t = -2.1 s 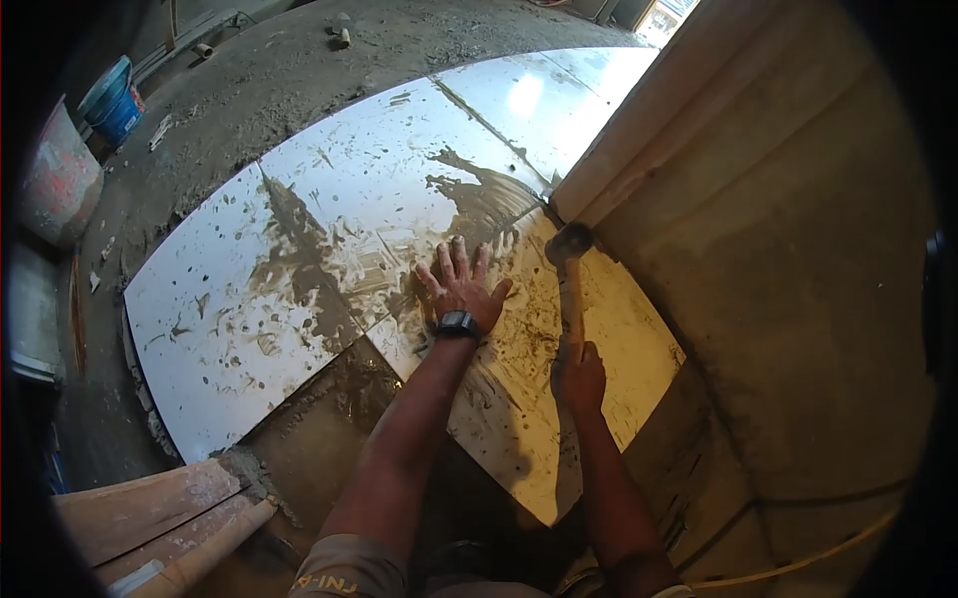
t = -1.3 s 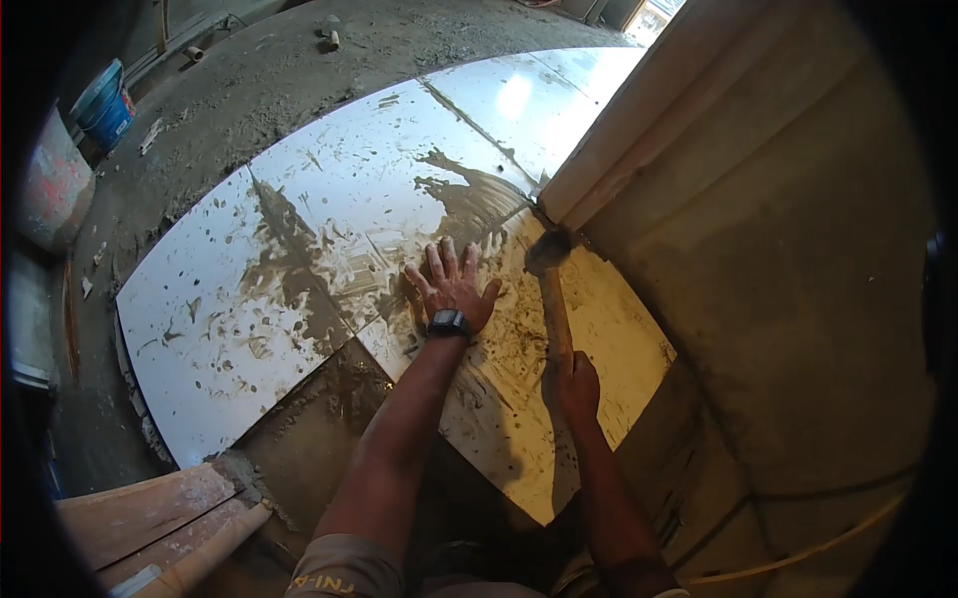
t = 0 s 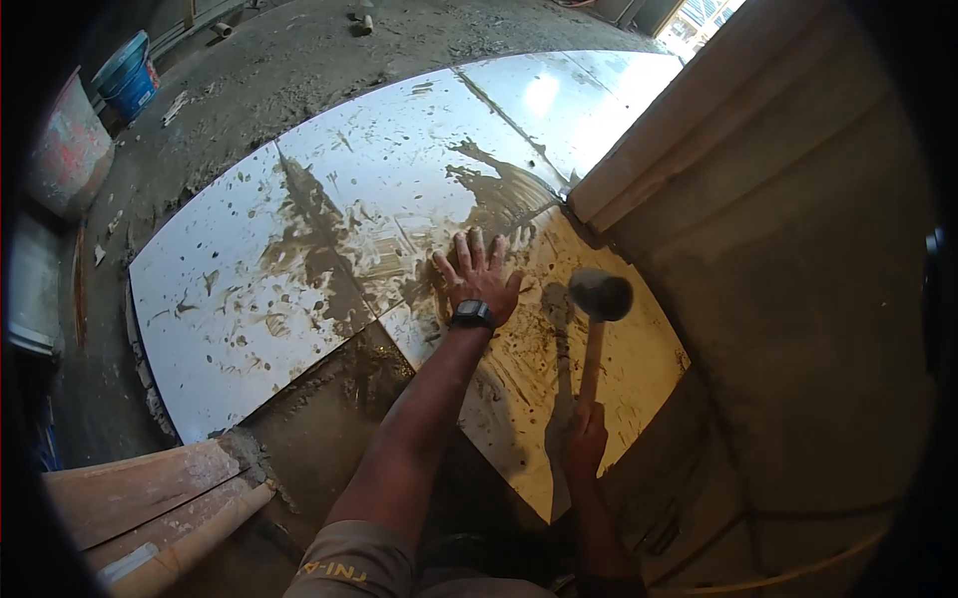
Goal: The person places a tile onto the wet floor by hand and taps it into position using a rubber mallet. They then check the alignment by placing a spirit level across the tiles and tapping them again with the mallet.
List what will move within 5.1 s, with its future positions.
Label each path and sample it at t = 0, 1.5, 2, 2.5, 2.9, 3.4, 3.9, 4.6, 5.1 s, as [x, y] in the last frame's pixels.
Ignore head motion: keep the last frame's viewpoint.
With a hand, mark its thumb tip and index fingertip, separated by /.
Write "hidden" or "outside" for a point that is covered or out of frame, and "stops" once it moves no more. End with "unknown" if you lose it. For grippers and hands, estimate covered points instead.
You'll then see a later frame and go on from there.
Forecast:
black rubber mallet with wooden handle: [594, 347] [561, 355] [562, 356] [564, 356] [576, 368] [548, 369] [547, 371] [548, 370] [531, 206]
right hand: [581, 403]/[577, 410] [561, 412]/[565, 413] [561, 410]/[567, 410] [560, 408]/[566, 415] [568, 428]/[568, 429] [549, 427]/[556, 429] [547, 427]/[556, 428] [549, 426]/[555, 430] [525, 276]/[517, 291]

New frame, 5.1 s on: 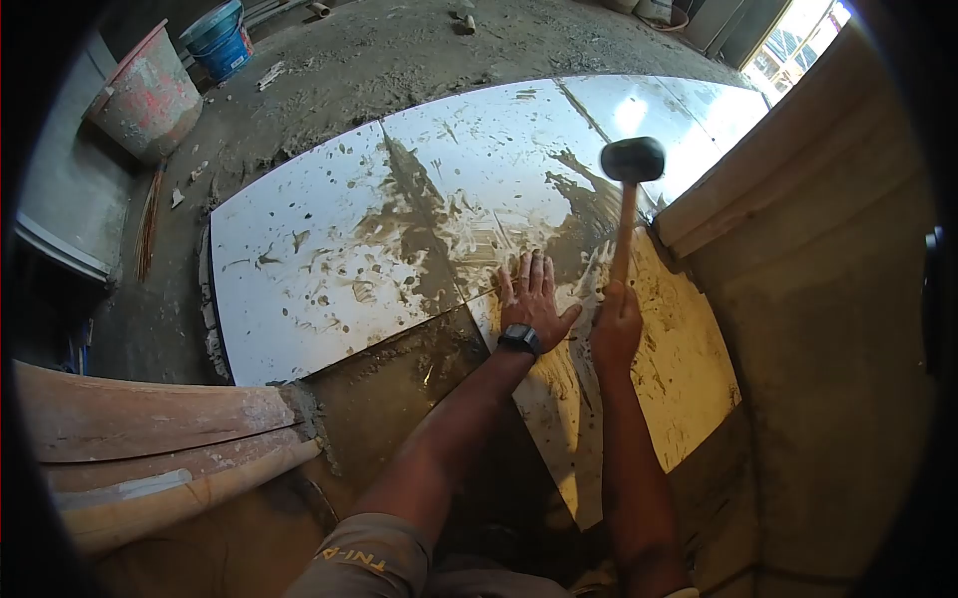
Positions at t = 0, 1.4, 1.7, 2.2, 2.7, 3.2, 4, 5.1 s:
black rubber mallet with wooden handle: [626, 221] [576, 252] [568, 240] [523, 246] [507, 260] [494, 243] [612, 382] [610, 358]
left hand: [577, 305]/[543, 256] [578, 305]/[546, 256] [570, 303]/[538, 254] [527, 313]/[474, 271] [515, 315]/[473, 271] [500, 307]/[473, 269] [524, 317]/[475, 272] [553, 317]/[515, 273]
right hand: [612, 285]/[601, 299] [588, 304]/[594, 319] [582, 305]/[586, 318] [543, 309]/[550, 316] [523, 316]/[536, 327] [507, 305]/[524, 311] [610, 439]/[609, 448] [603, 416]/[606, 421]

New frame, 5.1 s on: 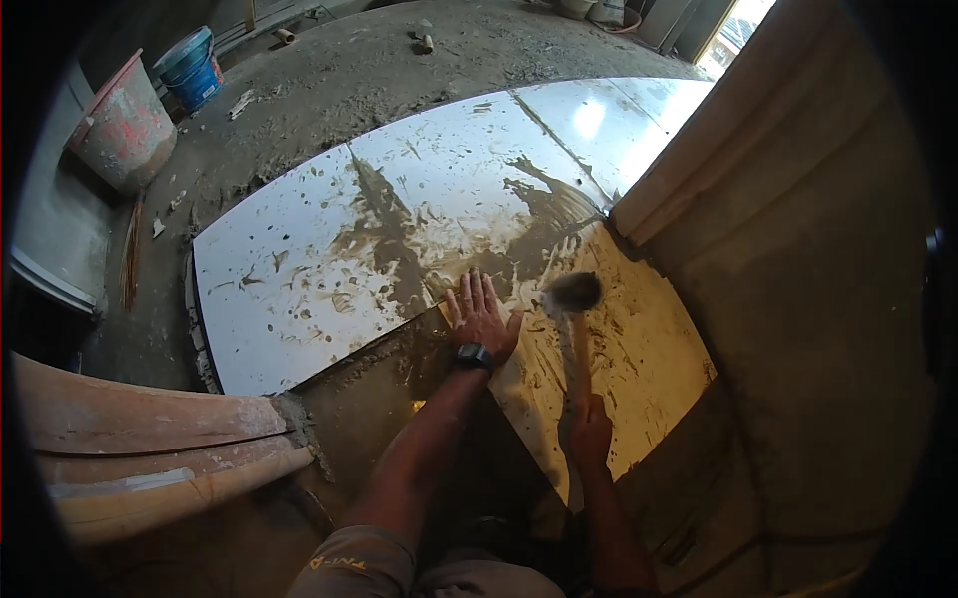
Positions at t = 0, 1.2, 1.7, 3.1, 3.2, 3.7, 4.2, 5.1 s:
black rubber mallet with wooden handle: [578, 344] [617, 427] [598, 429] [705, 393] [663, 365] [668, 392] [667, 453] [624, 462]
left hand: [520, 311]/[481, 273] [523, 312]/[484, 273] [531, 316]/[496, 271] [610, 351]/[590, 277] unknown
right hand: [577, 398]/[582, 404] [602, 466]/[603, 468] [592, 471]/[594, 469] [673, 415]/[663, 409] [648, 400]/[644, 408] [645, 434]/[635, 438] [643, 498]/[624, 488] [612, 497]/[613, 493]

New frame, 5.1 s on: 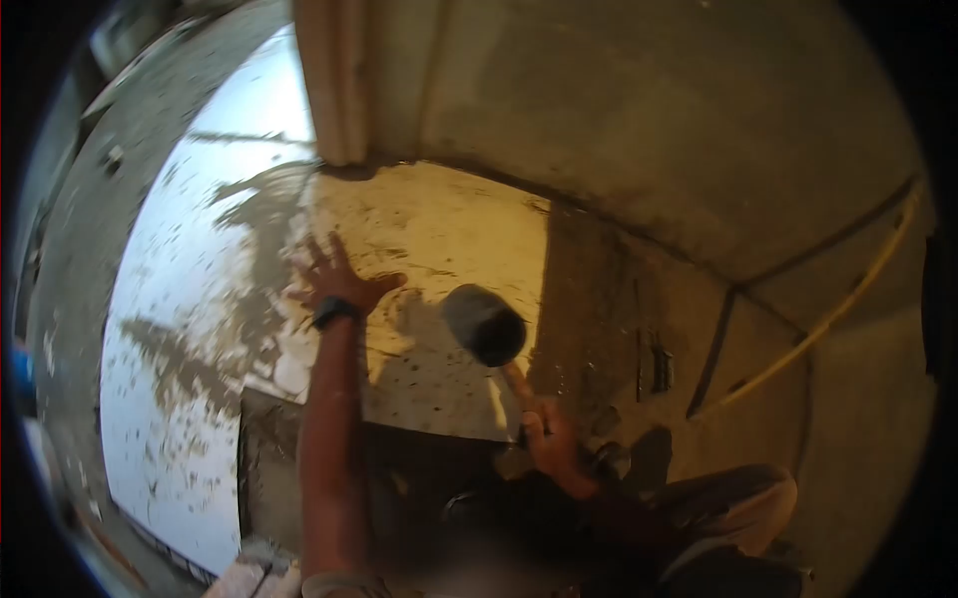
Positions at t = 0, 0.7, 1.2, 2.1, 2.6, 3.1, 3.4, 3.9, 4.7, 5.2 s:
black rubber mallet with wooden handle: [510, 371] [478, 254] [460, 221] [497, 219] [483, 218] [446, 217] [447, 209] [465, 212] [446, 221] [429, 233]
right hand: [526, 415]/[528, 404] [491, 317]/[490, 332] [473, 261]/[488, 275] [510, 274]/[513, 290] [498, 266]/[508, 276] [471, 259]/[482, 269] [476, 246]/[480, 265] [484, 254]/[492, 271] [475, 271]/[485, 277] [455, 281]/[474, 286]

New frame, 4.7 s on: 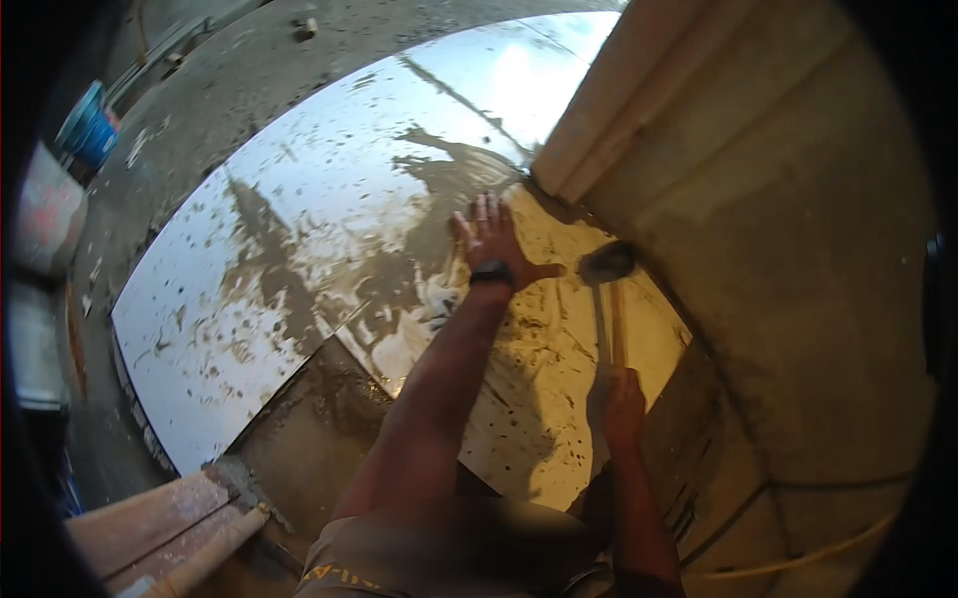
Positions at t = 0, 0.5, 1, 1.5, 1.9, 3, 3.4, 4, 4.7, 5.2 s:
black rubber mallet with wooden handle: [617, 311] [596, 311] [600, 314] [609, 324] [608, 322] [622, 302] [621, 306] [618, 317] stops
left hand: [561, 276]/[502, 200] [529, 289]/[472, 219] [467, 316]/[396, 266] [532, 346]/[505, 271] unknown
right hand: [617, 371]/[616, 378] [595, 369]/[603, 380] [603, 370]/[605, 381] [608, 377]/[612, 388] [614, 376]/[610, 389] [620, 348]/[622, 362] [625, 354]/[630, 363] [612, 401]/[640, 375] [735, 594]/[747, 593] [761, 564]/[765, 561]

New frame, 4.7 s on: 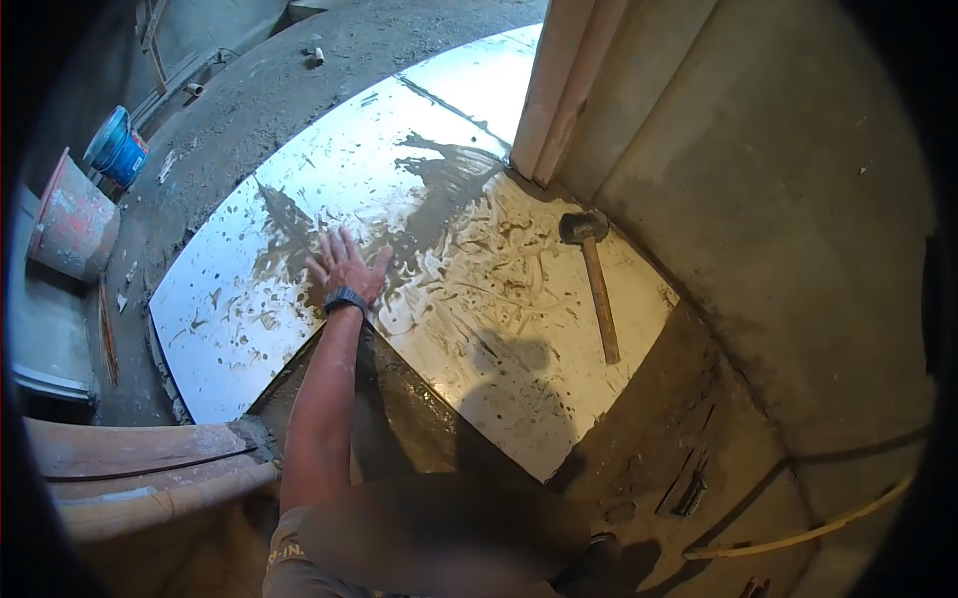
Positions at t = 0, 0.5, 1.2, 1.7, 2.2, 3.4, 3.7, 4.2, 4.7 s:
long yellow spirit level: [808, 534] [828, 525] [839, 532] [776, 439] [467, 183] [363, 209] [360, 211] [360, 229] [362, 239]
left hand: [397, 249]/[345, 227] [553, 322]/[532, 265] [495, 325]/[472, 275] [440, 324]/[404, 280] [399, 331]/[369, 294] [388, 335]/[348, 293] [390, 335]/[348, 292] unknown
right hand: [756, 575]/[769, 573] [781, 537]/[786, 535] [813, 497]/[814, 507] [813, 452]/[819, 456] [575, 391]/[593, 369] [441, 307]/[466, 281] [435, 306]/[463, 277] [422, 313]/[448, 293] [438, 330]/[452, 297]

